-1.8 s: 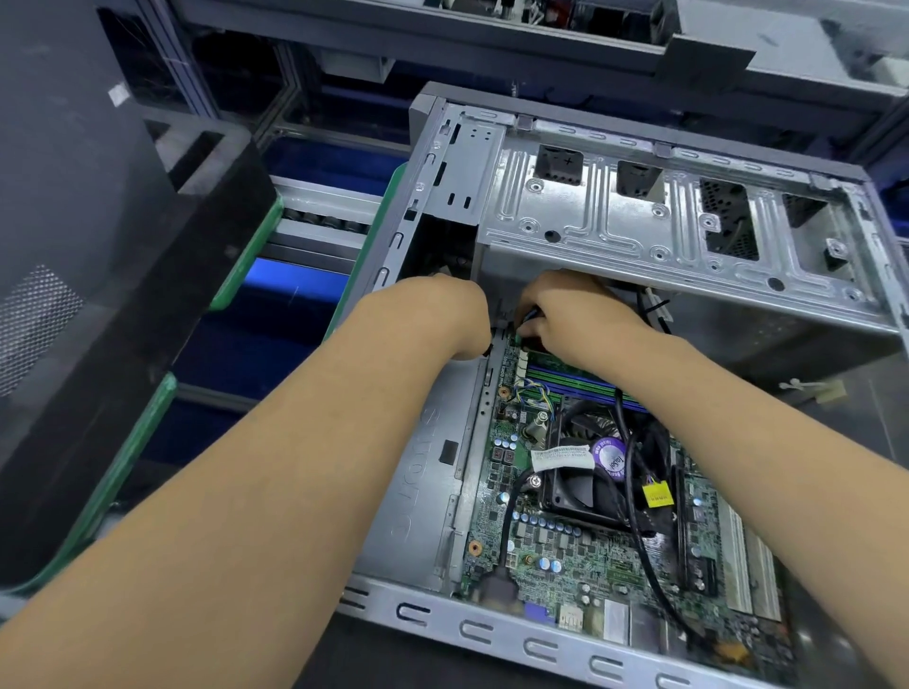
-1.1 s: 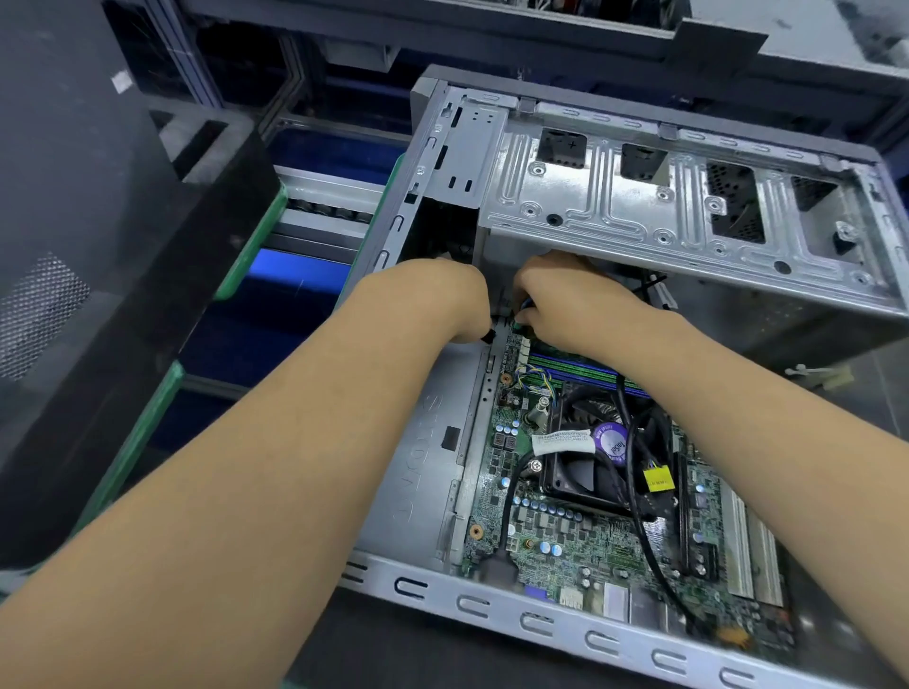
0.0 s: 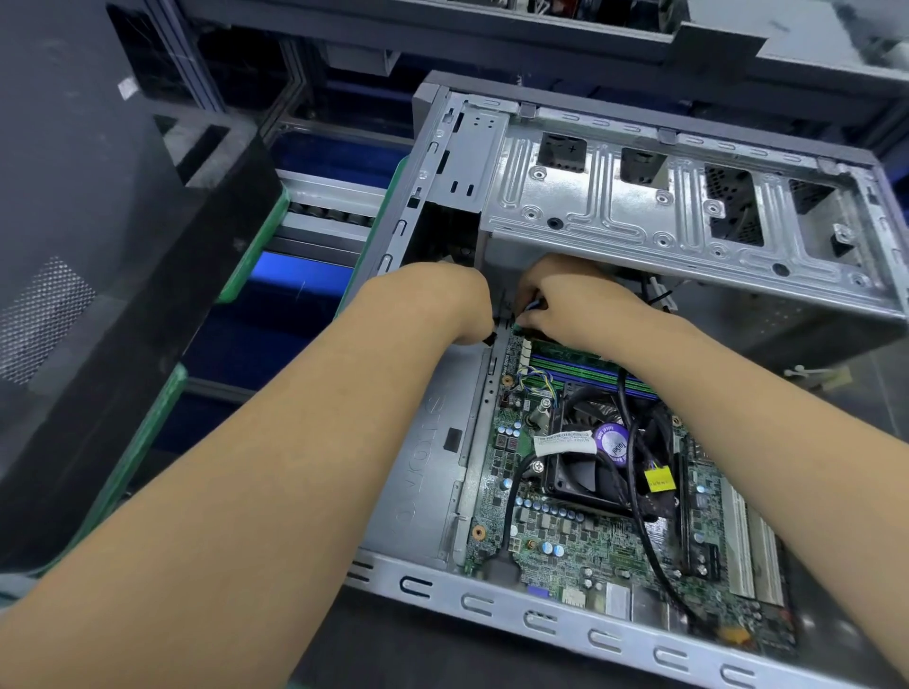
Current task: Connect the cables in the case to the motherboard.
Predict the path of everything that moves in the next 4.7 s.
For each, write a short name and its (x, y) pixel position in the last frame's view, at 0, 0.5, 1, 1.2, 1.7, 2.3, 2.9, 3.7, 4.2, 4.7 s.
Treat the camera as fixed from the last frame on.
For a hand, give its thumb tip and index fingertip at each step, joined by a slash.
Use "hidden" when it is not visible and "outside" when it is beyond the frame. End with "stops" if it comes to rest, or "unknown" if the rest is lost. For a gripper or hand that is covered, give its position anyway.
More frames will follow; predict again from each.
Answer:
thin black cable with green connector: (531, 304) (528, 308) (524, 310) (521, 312) (563, 314) (561, 313) (550, 316) (543, 303) (533, 312) (530, 315)
thin looped black cable: (490, 338) (490, 339) (491, 338) (491, 338) (460, 349) (469, 344) (456, 346) hidden hidden hidden
left hand: (477, 310)/(457, 318) (476, 310)/(456, 320) (477, 310)/(456, 316) (476, 311)/(458, 318) (531, 327)/(539, 327) (544, 315)/(546, 330) (555, 309)/(539, 334) unknown
right hand: (519, 311)/(522, 307) (521, 310)/(528, 307) (520, 312)/(522, 306) (513, 316)/(512, 312) (575, 320)/(559, 316) (566, 324)/(557, 313) (554, 323)/(547, 309) (530, 305)/(528, 300) (522, 318)/(514, 316) (519, 320)/(514, 318)

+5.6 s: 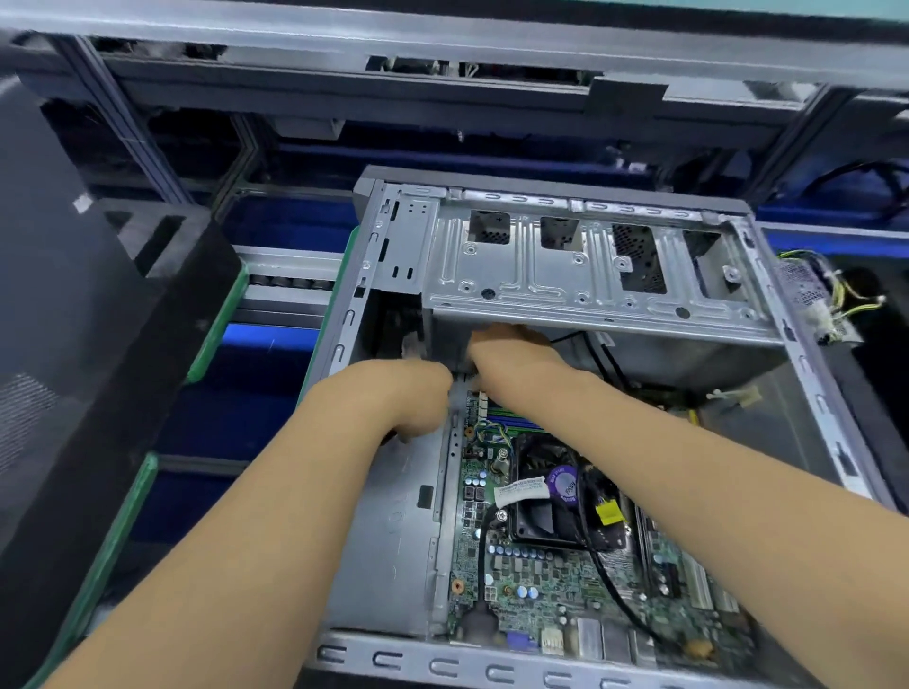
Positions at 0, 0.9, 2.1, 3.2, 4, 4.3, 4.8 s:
thin looped black cable: (389, 435) (386, 377) stops
black cable with white tag: (606, 347) (614, 367) (568, 362) (635, 407) (663, 390) (658, 378) (659, 381)
left hand: (425, 406)/(432, 412) (542, 362)/(617, 346) (530, 324)/(548, 325) (686, 450)/(681, 403) (693, 396)/(655, 402) (680, 381)/(660, 356) (685, 403)/(668, 374)
right hand: (485, 372)/(480, 363) (669, 368)/(680, 377) (578, 383)/(579, 379) (671, 426)/(664, 390) (679, 484)/(690, 411) (682, 488)/(696, 415) (684, 474)/(702, 405)

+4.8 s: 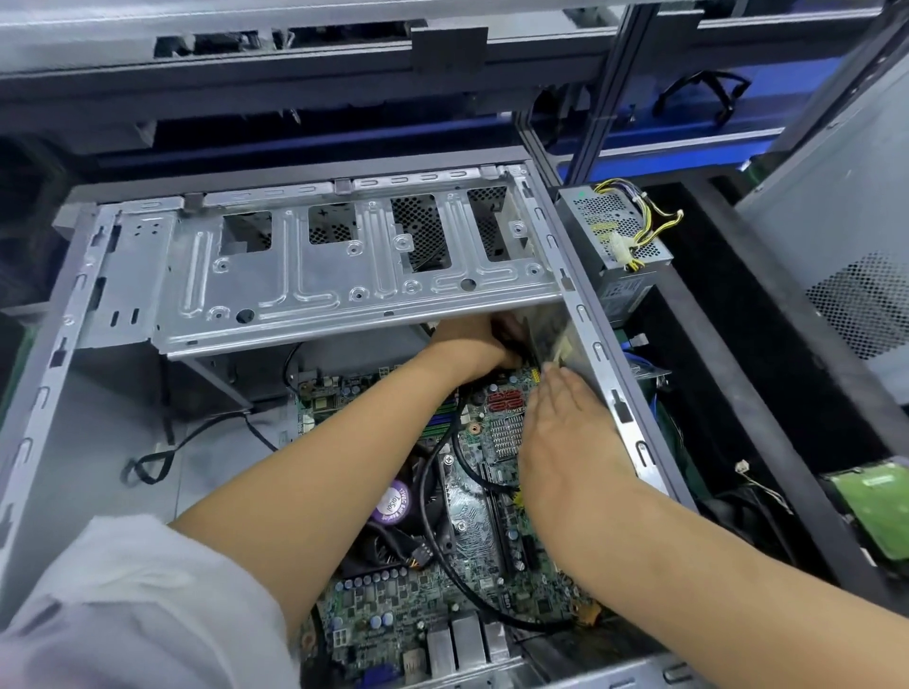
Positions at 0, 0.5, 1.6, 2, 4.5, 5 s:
black cable with yellow connector: (467, 469) (467, 469) (467, 469) (467, 469) (467, 469) (510, 466)
black cable with white tag: (511, 341) (518, 343) (528, 346) (524, 346) (430, 337) (430, 337)
left hand: (523, 363)/(508, 336) (533, 361)/(528, 344) (537, 356)/(537, 342) (534, 360)/(534, 347) (507, 424)/(503, 405) (517, 459)/(508, 447)
right hand: (517, 443)/(523, 367) (519, 430)/(527, 361) (518, 418)/(526, 356) (519, 419)/(525, 356) (538, 417)/(528, 399) (515, 382)/(539, 378)

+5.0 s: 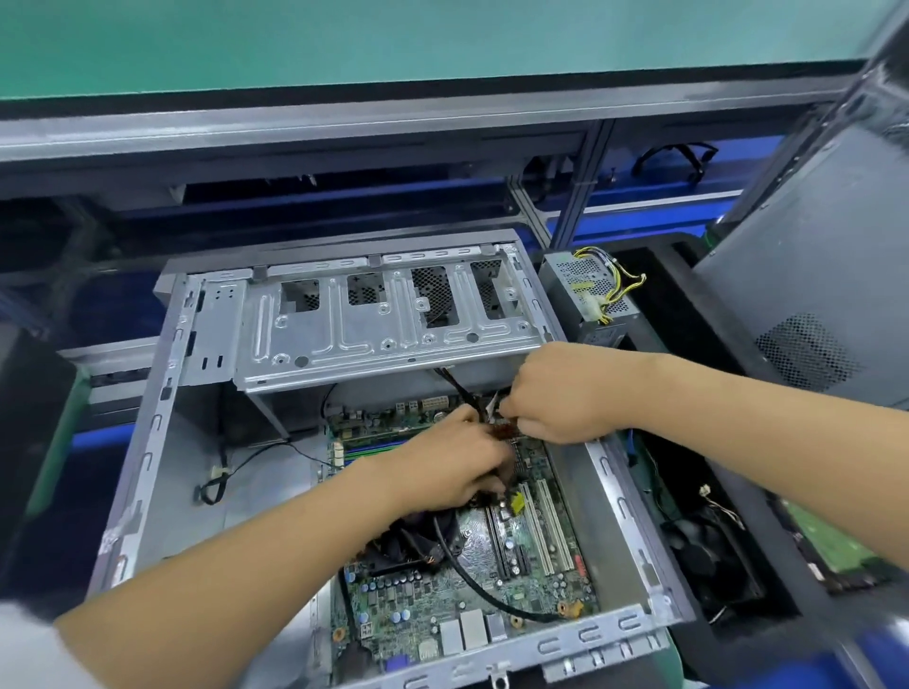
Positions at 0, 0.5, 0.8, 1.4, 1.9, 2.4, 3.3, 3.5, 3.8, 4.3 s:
black cable with yellow connector: (504, 483) (499, 404) (506, 406) (518, 424) (506, 409) (526, 410) (520, 404) (526, 410) stops
long black cable with orange connector: (453, 558) (453, 558) (426, 547) (431, 552) (421, 560) (400, 604) stops
left hand: (510, 479)/(502, 469) (507, 411)/(501, 409) (508, 411)/(496, 401) (519, 425)/(517, 421) (506, 403)/(489, 398) (521, 415)/(530, 408) (529, 416)/(521, 402) (520, 418)/(531, 414) stops
right hand: (507, 414)/(527, 412) (505, 368)/(490, 378) (503, 332)/(468, 344) (529, 420)/(539, 427) (530, 439)/(521, 416) (533, 478)/(526, 409) (542, 488)/(523, 422) (550, 481)/(526, 427) (544, 481)/(526, 420) (539, 477)/(520, 416)

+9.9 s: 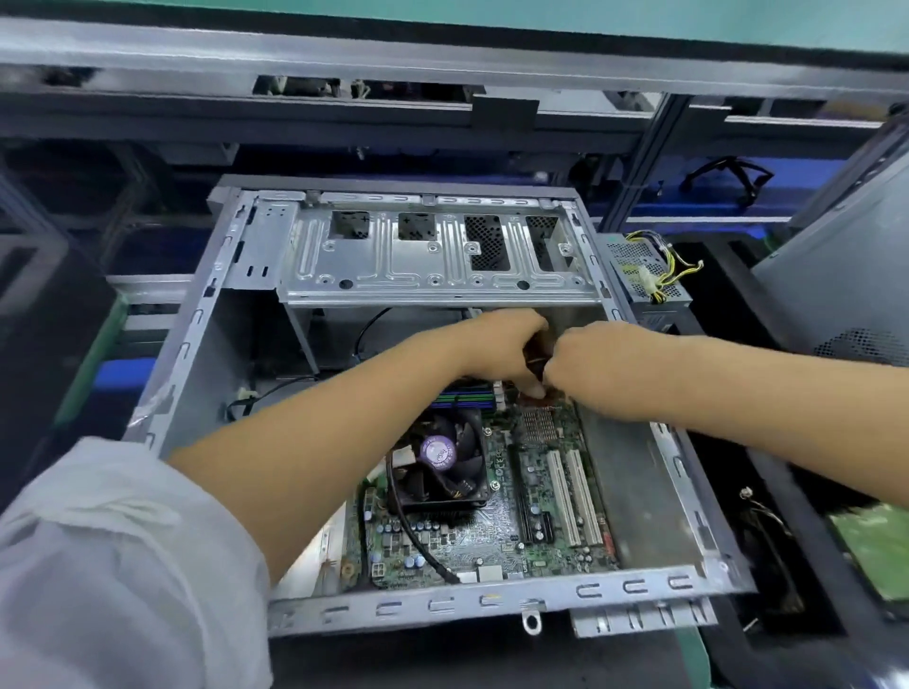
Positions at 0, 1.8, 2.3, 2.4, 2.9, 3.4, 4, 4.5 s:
long black cable with orange connector: (395, 500) (421, 536) (410, 520) (408, 517) (403, 477) (398, 475) (403, 470) (402, 467)
left hand: (535, 390)/(536, 362) (590, 345)/(556, 355) unknown
right hand: (573, 375)/(569, 383) (543, 391)/(541, 398) unknown

